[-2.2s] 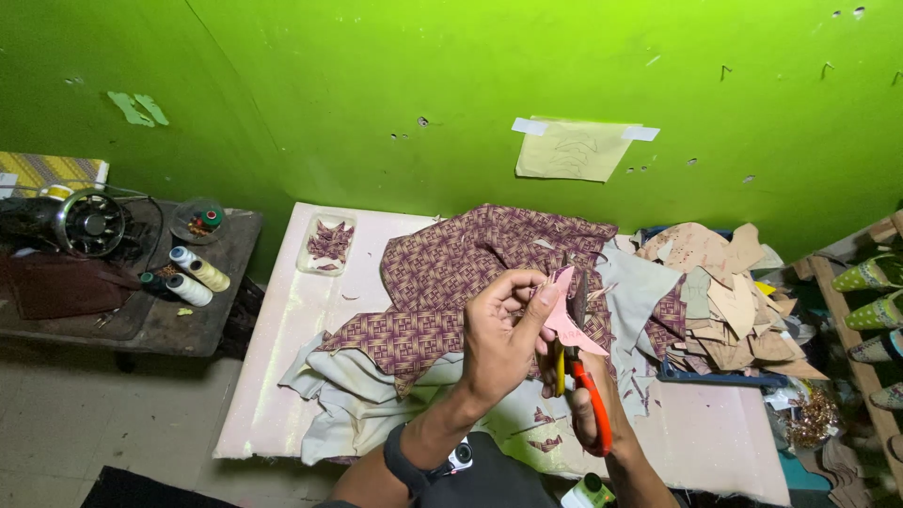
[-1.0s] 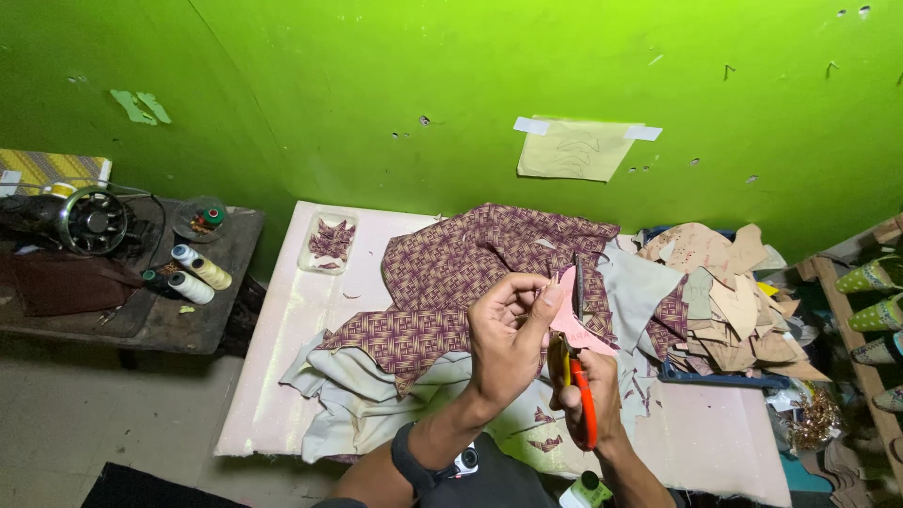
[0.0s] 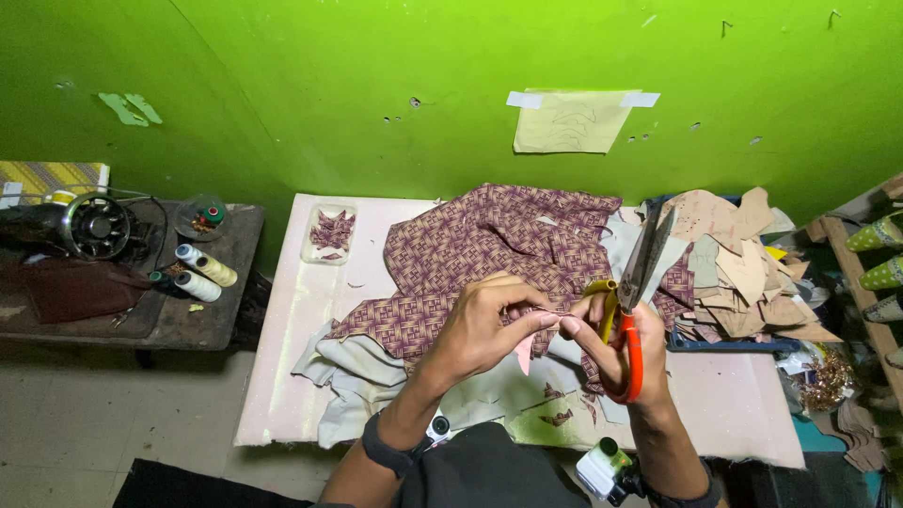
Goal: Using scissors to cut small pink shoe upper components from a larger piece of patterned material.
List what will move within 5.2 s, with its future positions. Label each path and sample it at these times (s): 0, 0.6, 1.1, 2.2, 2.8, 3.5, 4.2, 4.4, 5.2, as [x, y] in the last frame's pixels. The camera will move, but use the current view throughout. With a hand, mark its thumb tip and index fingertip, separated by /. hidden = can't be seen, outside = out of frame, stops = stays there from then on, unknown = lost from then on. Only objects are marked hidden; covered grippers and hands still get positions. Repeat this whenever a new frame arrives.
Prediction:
scissors with orange and yellow handles: [626, 303] [672, 301] [665, 305] [655, 313] [661, 313] [585, 361] [583, 356] [583, 354] [592, 359]
small pink pattern template: [536, 330] [564, 294] [565, 294] [562, 298] [568, 289] [535, 259] [538, 264] stops
small purple patterned fabric cutout: [563, 269] [573, 281] [576, 282] [578, 296] [583, 285] [552, 250] [559, 254] stops
left hand: [550, 318]/[546, 302] [538, 302]/[546, 292] [538, 301]/[545, 292] [558, 299]/[555, 285] [578, 314]/[579, 292] [550, 279]/[549, 259] [553, 284]/[552, 264] stops
right hand: [571, 323]/[594, 322] [605, 311]/[628, 310] [599, 313]/[625, 314] [592, 327]/[616, 327] [594, 320]/[618, 323] [581, 392]/[558, 362] [570, 385]/[561, 360] [574, 386]/[561, 361] [578, 402]/[584, 376]

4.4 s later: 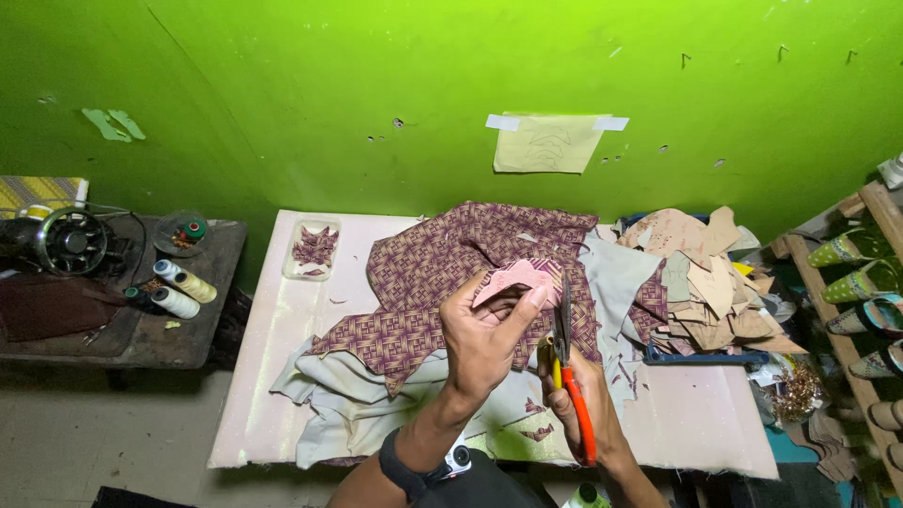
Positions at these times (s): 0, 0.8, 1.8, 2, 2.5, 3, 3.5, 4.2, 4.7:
scissors with orange and yellow handles: [564, 364] [573, 369] [576, 369] [578, 367] [577, 365] [581, 369] stops
small pink pattern template: [521, 277] [523, 277] [533, 288] [536, 288] [540, 289] [539, 295] [536, 299] [538, 310] [550, 315]
small purple patterned fabric cutout: [540, 267] [543, 271] [548, 279] [551, 279] [555, 280] [554, 288] [531, 285] [530, 294] [534, 298]
left hand: [535, 296]/[533, 277] [537, 301]/[538, 280] [548, 313]/[551, 296] [552, 312]/[556, 301] [554, 313]/[558, 299] [548, 319]/[550, 310] [541, 324]/[543, 308] [538, 343]/[547, 320] [554, 347]/[558, 331]
right hand: [556, 394]/[544, 372] [560, 410]/[566, 386] [571, 406]/[560, 380] [572, 403]/[560, 381] [576, 403]/[556, 381] [580, 412]/[561, 379] [577, 407]/[580, 396] [582, 424]/[571, 389] [595, 423]/[561, 382]

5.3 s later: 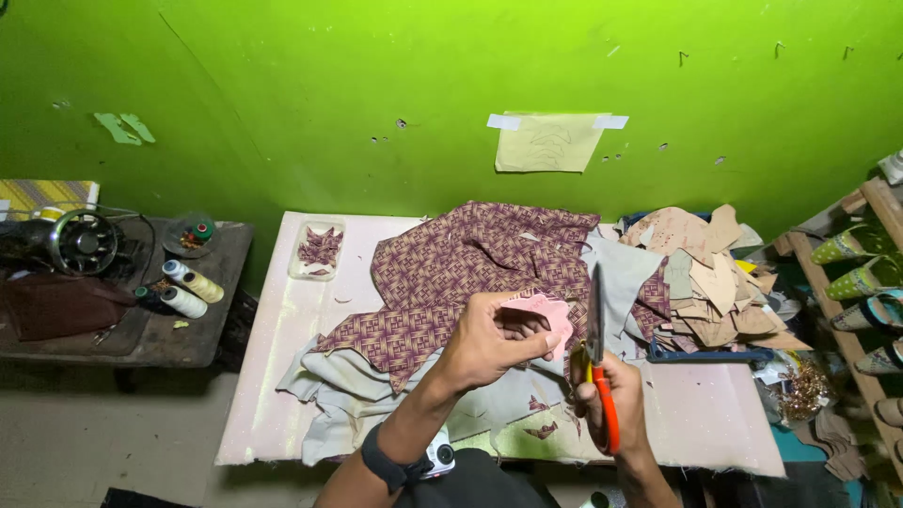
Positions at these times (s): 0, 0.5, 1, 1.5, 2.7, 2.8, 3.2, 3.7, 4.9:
scissors with orange and yellow handles: [595, 361] [612, 338] [622, 333] [623, 332] [578, 377] [578, 379] [581, 379] [584, 382] [589, 382]
small pink pattern template: [553, 313] [546, 341] [548, 336] [550, 333] [539, 311] [540, 311] [545, 317] [545, 320] [563, 337]
small purple patterned fabric cutout: [539, 296] [542, 321] [560, 325] [562, 325] [553, 305] [554, 307] [558, 308] hidden hidden
left hand: [555, 338]/[554, 325] [532, 368]/[545, 351] [547, 329]/[551, 319] [554, 325]/[554, 330] [541, 316]/[532, 282] [540, 313]/[533, 280] [546, 318]/[535, 281] [546, 318]/[520, 288] [564, 335]/[543, 302]
right hand: [584, 392]/[577, 385] [562, 351]/[571, 341] [567, 345]/[590, 342] [567, 349]/[593, 343] [573, 399]/[565, 397] [571, 400]/[568, 398] [581, 407]/[566, 401] [584, 409]/[577, 407] [587, 417]/[574, 399]

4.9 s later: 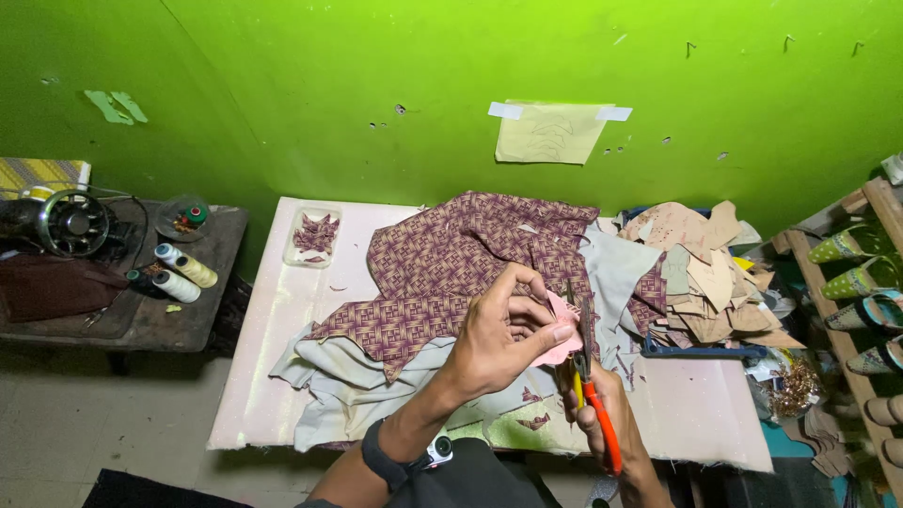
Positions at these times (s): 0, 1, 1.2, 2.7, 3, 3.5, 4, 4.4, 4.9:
scissors with orange and yellow handles: [587, 377] [625, 341] [625, 342] [632, 341] [575, 369] [565, 362] [568, 359] [573, 365] [578, 370]
small pink pattern template: [563, 332] [550, 350] [558, 332] [551, 317] [548, 305] [544, 306] [549, 309] [546, 309] [552, 315]
small purple patterned fabric cutout: hidden hidden hidden [564, 309] [555, 296] [551, 291] [556, 295] hidden hidden
left hand: [565, 329]/[544, 295] [554, 349]/[540, 313] [557, 343]/[549, 319] [554, 322]/[556, 310] [544, 308]/[545, 298] [544, 305]/[539, 297] [549, 307]/[542, 300] [542, 308]/[539, 298] [549, 315]/[545, 302]
right hand: [585, 412]/[571, 394] [571, 352]/[594, 348] [570, 343]/[594, 344] [583, 347]/[602, 347] [569, 391]/[557, 381] [559, 391]/[542, 373] [568, 383]/[548, 379] [572, 394]/[565, 388] [564, 396]/[568, 382]

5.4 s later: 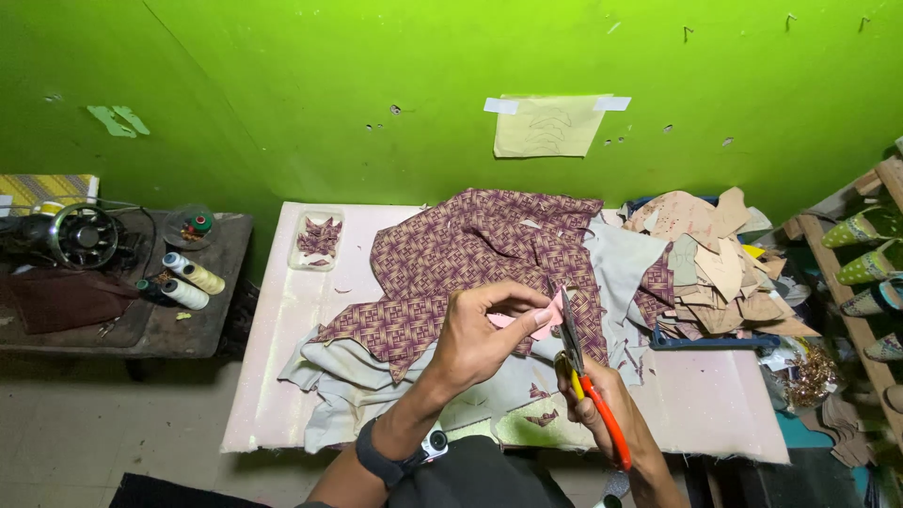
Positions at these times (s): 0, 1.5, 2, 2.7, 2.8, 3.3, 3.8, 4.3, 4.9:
scissors with orange and yellow handles: [580, 368] [572, 370] [611, 345] [591, 345] [591, 336] [568, 338] [634, 340] stops
small pink pattern template: [549, 313] [548, 324] [539, 351] [467, 388] [487, 376] [538, 354] [554, 357] [568, 348] [566, 373]
left hand: [544, 315]/[548, 304] [546, 327]/[545, 303] [538, 353]/[541, 313] [466, 383]/[463, 375] [488, 375]/[484, 370] [539, 357]/[534, 348] [554, 363]/[539, 360] stops
right hand: [585, 403]/[567, 391] [569, 405]/[560, 390] [561, 359]/[575, 346] [591, 371]/[598, 345] [592, 362]/[598, 337] [565, 369]/[573, 351] [576, 372]/[574, 336] [579, 349]/[567, 341] [562, 379]/[558, 378]

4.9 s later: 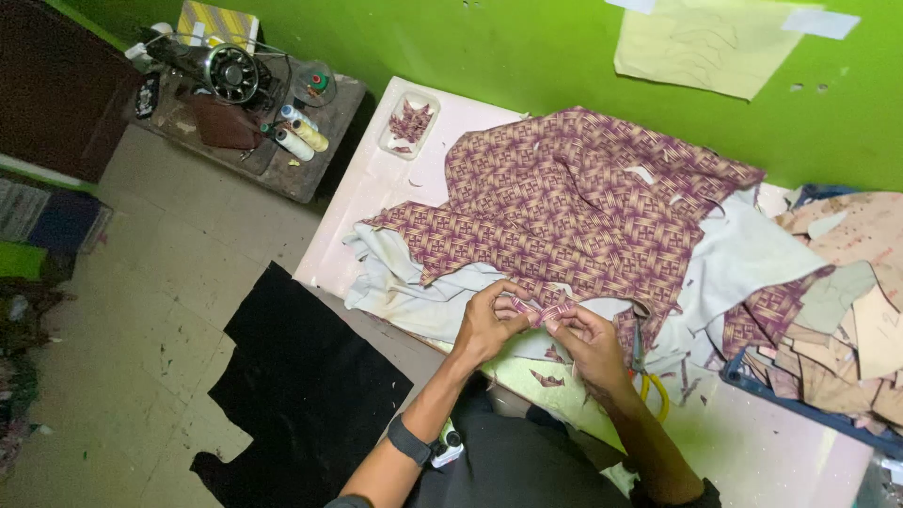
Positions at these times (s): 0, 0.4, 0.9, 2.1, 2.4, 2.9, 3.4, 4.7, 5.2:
small pink pattern template: [560, 322] [570, 345] [549, 293] [605, 295] [612, 308] [558, 298] [613, 278] [650, 361] [624, 337]
small purple patterned fabric cutout: [542, 310] [540, 304] [521, 262] hidden hidden hidden hidden hidden hidden
large purple patterned fabric sheet: [564, 214] [564, 214] [564, 214] [564, 214] [564, 214] [505, 211] [545, 210] [554, 227] [528, 213]
left hand: [535, 315]/[526, 296] [535, 304]/[526, 293] [513, 262]/[510, 256] [479, 296]/[480, 289] [492, 323]/[496, 314] [515, 302]/[518, 310] [517, 237]/[524, 216] [501, 289]/[507, 273] [511, 291]/[520, 269]
right hand: [551, 327]/[549, 324] [560, 317]/[558, 313] [543, 265]/[548, 262] [596, 304]/[605, 293] [596, 313]/[609, 305] [541, 300]/[551, 291] [594, 282]/[597, 269] [651, 359]/[667, 351] [592, 317]/[614, 322]

